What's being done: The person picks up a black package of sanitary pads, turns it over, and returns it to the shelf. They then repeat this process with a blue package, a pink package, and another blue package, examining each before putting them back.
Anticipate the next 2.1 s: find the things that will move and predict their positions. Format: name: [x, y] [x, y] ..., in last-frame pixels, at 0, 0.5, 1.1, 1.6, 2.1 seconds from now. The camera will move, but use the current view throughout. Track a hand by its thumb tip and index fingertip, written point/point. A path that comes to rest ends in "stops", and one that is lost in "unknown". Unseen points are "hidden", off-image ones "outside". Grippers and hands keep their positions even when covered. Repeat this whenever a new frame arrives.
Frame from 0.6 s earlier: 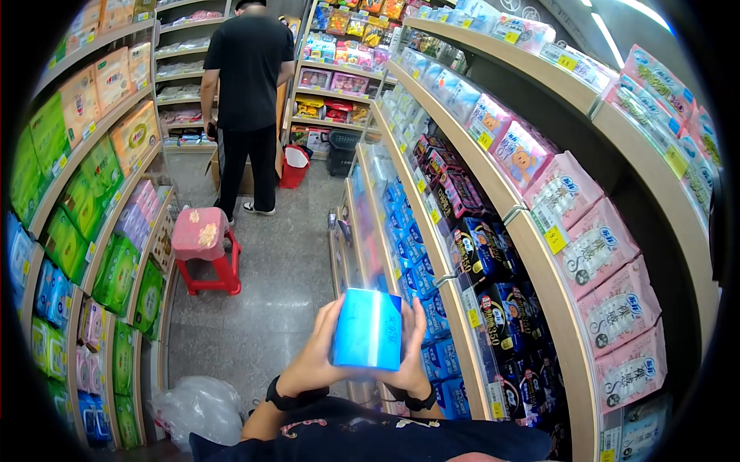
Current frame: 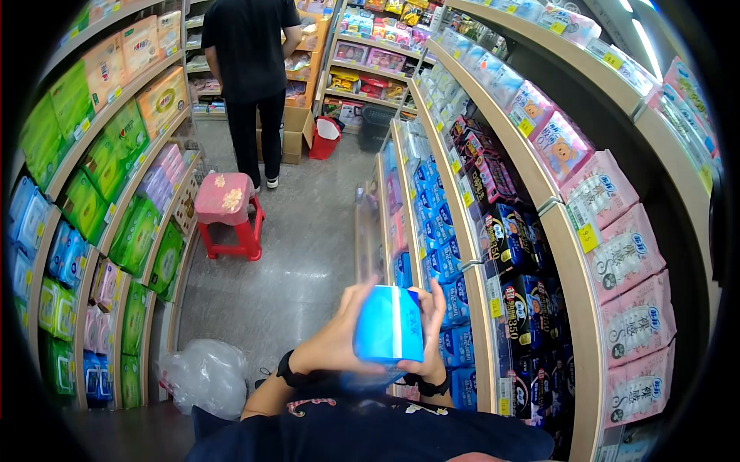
blue package of sanitary pads: [388, 326] [408, 321] [400, 324] [344, 279] [378, 293]
left hand: [382, 374]/[374, 276] [375, 373]/[378, 293] [378, 370]/[382, 284] [346, 333]/[344, 297] [325, 298]/[321, 261]
right hand: [391, 362]/[435, 278] [437, 335]/[475, 276] [417, 368]/[468, 281] [407, 315]/[394, 301] [404, 321]/[424, 297]

